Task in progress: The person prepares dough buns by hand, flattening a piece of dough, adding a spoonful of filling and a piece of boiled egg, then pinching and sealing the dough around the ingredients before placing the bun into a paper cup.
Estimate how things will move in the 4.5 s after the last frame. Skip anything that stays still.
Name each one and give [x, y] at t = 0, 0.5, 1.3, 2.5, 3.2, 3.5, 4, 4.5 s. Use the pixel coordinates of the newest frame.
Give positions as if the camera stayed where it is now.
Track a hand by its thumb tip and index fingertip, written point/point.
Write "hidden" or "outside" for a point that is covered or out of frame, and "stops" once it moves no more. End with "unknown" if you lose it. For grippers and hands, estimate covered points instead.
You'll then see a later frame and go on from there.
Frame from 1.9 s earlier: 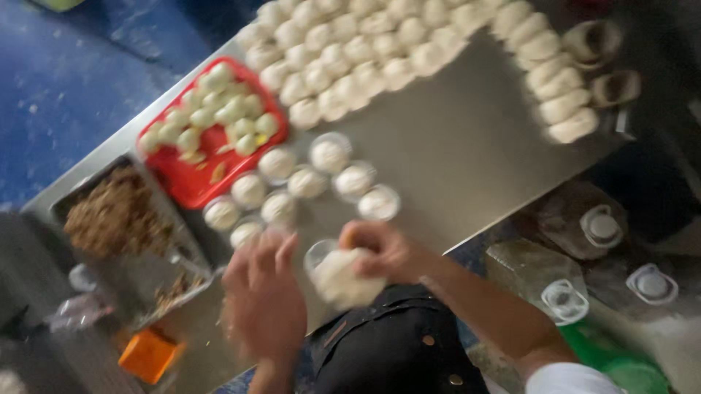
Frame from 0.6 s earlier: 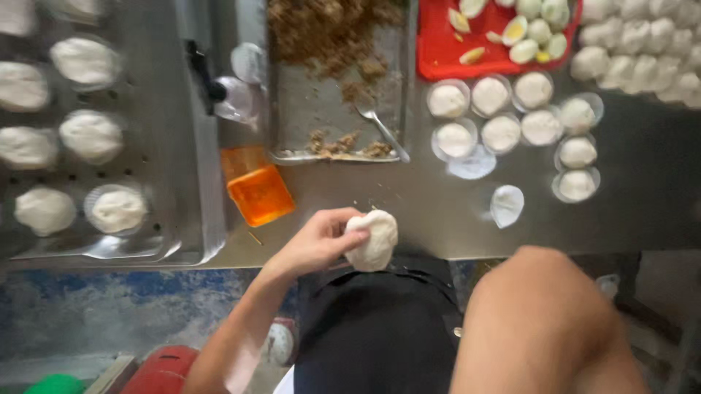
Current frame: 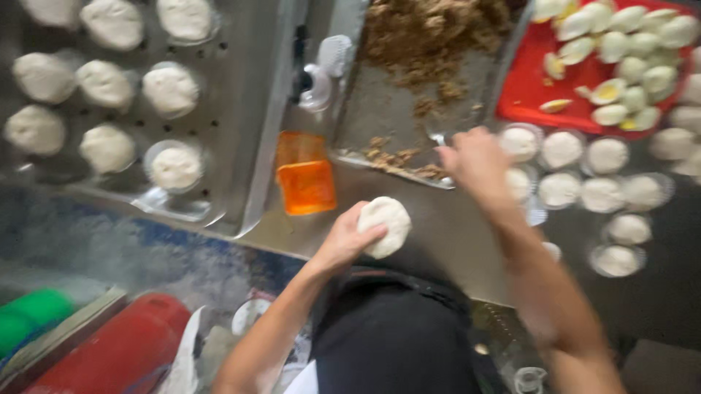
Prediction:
white dough bun: [384, 225] [367, 202] [384, 183] [388, 143] [403, 148] [404, 152] [429, 147] [435, 141]
metal spoon: [437, 136] [474, 83] [413, 156] [420, 155] [436, 154] [440, 133] stops
small boiled egg wedge: [555, 105] [555, 105] [555, 105] [555, 105] [555, 105] [555, 105] [540, 84] hidden
left hand: [385, 230]/[384, 215] [362, 196]/[370, 192] [375, 175]/[384, 167] [371, 134]/[385, 125] [408, 148]/[403, 128] [396, 143]/[401, 131] [416, 130]/[426, 125] [423, 137]/[433, 127]
right hand: [440, 158]/[456, 154] [491, 106]/[483, 85] [431, 166]/[419, 155] [439, 187]/[431, 158] [457, 186]/[456, 161] [517, 129]/[514, 129] [538, 84]/[553, 77] [450, 152]/[452, 136]

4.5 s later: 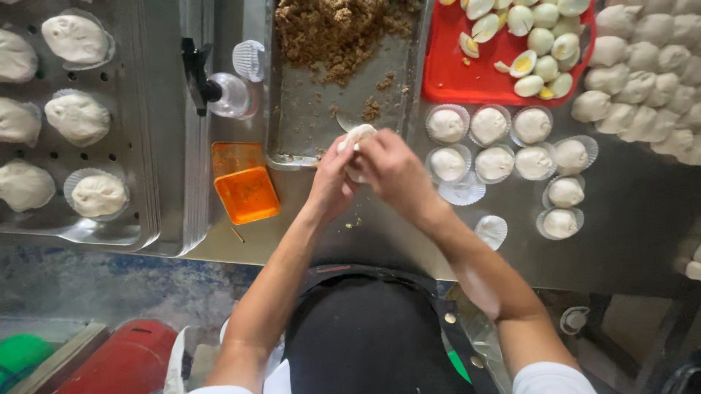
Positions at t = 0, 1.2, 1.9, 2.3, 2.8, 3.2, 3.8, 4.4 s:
white dough bun: [357, 148] [361, 185] [363, 196] [360, 206] [352, 195] [347, 198] [355, 191] [357, 193]
left hand: [348, 144]/[359, 132] [360, 189]/[361, 162] [360, 194]/[371, 172] [359, 199]/[376, 183] [330, 165]/[340, 145] [336, 153]/[345, 144] [349, 194]/[354, 169] [342, 215]/[336, 165]
right hand: [368, 157]/[366, 142] [380, 198]/[380, 189] [382, 202]/[386, 197] [375, 211]/[374, 202] [352, 215]/[352, 199] [350, 207]/[351, 191] [360, 206]/[361, 192] [359, 209]/[364, 193]

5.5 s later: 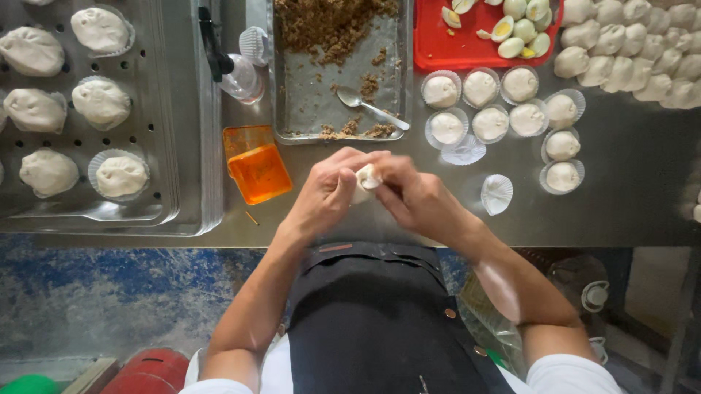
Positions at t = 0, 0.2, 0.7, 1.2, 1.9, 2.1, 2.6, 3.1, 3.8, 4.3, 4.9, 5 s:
white dough bun: [366, 180] [363, 169] [368, 182] [384, 194] [456, 200] [489, 196] [495, 188] [510, 145] stops
white dough bun: hidden hidden hidden hidden hidden hidden hidden hidden [640, 221] [539, 225] [358, 231] [342, 203]
white paper cup: [496, 194] [496, 194] [496, 194] [496, 194] [496, 194] [498, 194] [501, 193] [510, 148] stops
white paper cup: hidden hidden hidden hidden hidden [441, 196] [458, 201] [437, 198] [471, 201] [466, 198] [460, 194] [460, 194]
left hand: [350, 169]/[381, 149] [342, 154]/[367, 142] [354, 164]/[370, 151] [385, 176]/[393, 177] [456, 177]/[459, 188] [457, 168]/[469, 183] [485, 173]/[488, 175] [468, 191]/[458, 179] [508, 190]/[496, 170] [520, 160]/[549, 139] [352, 177]/[366, 154] [348, 209]/[356, 197]
right hand: [378, 189]/[379, 169] [381, 174]/[384, 161] [377, 187]/[380, 176] [404, 219]/[416, 185] [473, 211]/[485, 191] [509, 205]/[507, 186] [525, 205]/[532, 176] [566, 167]/[596, 143] [662, 231]/[648, 223] [570, 211]/[585, 156] [385, 224]/[381, 209] [362, 188]/[356, 179]

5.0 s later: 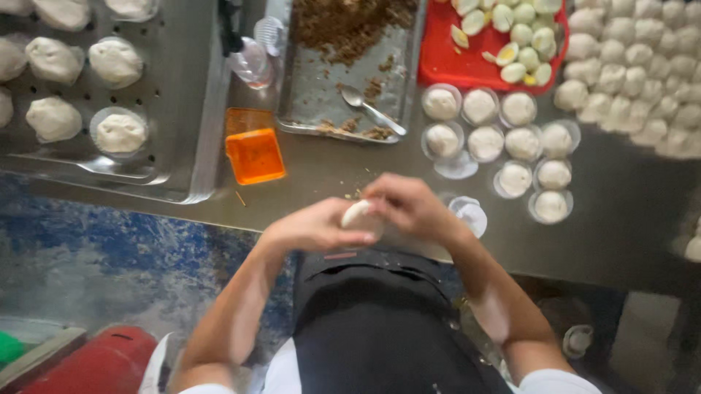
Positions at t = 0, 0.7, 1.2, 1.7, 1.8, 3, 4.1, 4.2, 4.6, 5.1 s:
white dough bun: [359, 214] [309, 179] [303, 149] [316, 125] [306, 115] [305, 132] [318, 159] [318, 162] [318, 161] [332, 156]
metal spoon: [372, 111] [368, 37] [323, 124] [326, 120] [330, 118] [358, 130] [334, 143] [327, 151] [363, 119] [346, 136]
left hand: [365, 220]/[372, 211] [303, 172]/[310, 167] [296, 144]/[300, 137] [290, 117]/[308, 109] [287, 107]/[303, 99] [290, 126]/[299, 120] [302, 150]/[314, 144] [301, 150]/[314, 144] [308, 157]/[316, 148] [320, 149]/[327, 142]
right hand: [381, 203]/[376, 194] [379, 52]/[373, 41] [336, 125]/[329, 121] [349, 130]/[337, 119] [356, 130]/[342, 116] [379, 152]/[366, 135] [356, 171]/[345, 152] [351, 175]/[339, 156] [378, 138]/[374, 128] [370, 151]/[360, 141]

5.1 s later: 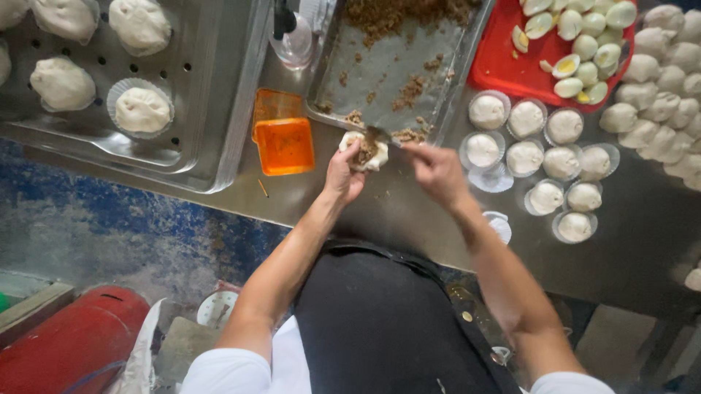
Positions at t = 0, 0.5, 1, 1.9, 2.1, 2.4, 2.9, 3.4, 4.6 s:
white dough bun: [365, 151] [360, 156] [365, 158] [372, 154] [372, 156] [383, 168] [375, 184] [404, 187] [415, 186]
metal spoon: [393, 141] [376, 154] [418, 137] [433, 138] stops
boiled egg half: [566, 66] [566, 66] [566, 66] [566, 66] [574, 52] [499, 148] [408, 192] [415, 202] [409, 189]
left hand: [354, 141]/[362, 134] [348, 143]/[361, 137] [351, 149]/[364, 139] [369, 150]/[373, 139] [371, 153]/[374, 141] [382, 165]/[387, 151] [381, 181]/[387, 174] [408, 196]/[416, 178] [416, 201]/[419, 167]
right hand: [413, 159]/[404, 145] [398, 180]/[388, 159] [428, 146]/[424, 140] [565, 63]/[582, 67] [572, 54]/[588, 55] [505, 142]/[507, 135] [407, 196]/[413, 184] [419, 221]/[423, 205] [436, 221]/[445, 197]

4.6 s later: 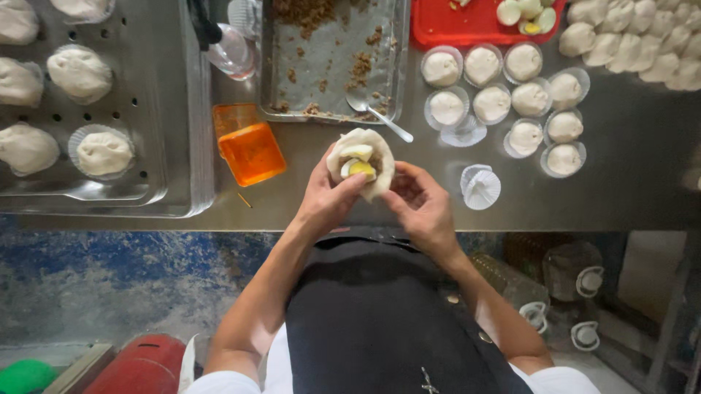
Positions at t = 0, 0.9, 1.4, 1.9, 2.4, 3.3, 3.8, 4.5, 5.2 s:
white dough bun: [360, 163] [374, 174] [375, 181] [373, 170] [375, 154] [368, 177] [374, 171] [389, 162] [475, 202]
left hand: [364, 177]/[362, 144] [378, 184]/[383, 160] [372, 190]/[387, 169] [362, 169]/[363, 131] [367, 171]/[369, 132] [365, 196]/[378, 152] [359, 163]/[386, 143] [384, 158]/[393, 135] [425, 201]/[422, 183]
right hand: [388, 190]/[392, 165] [396, 180]/[397, 173] [384, 189]/[385, 170] [389, 179]/[389, 168] [383, 177]/[383, 155] [389, 186]/[387, 165] [388, 177]/[392, 157] [394, 179]/[400, 168] [462, 213]/[483, 196]

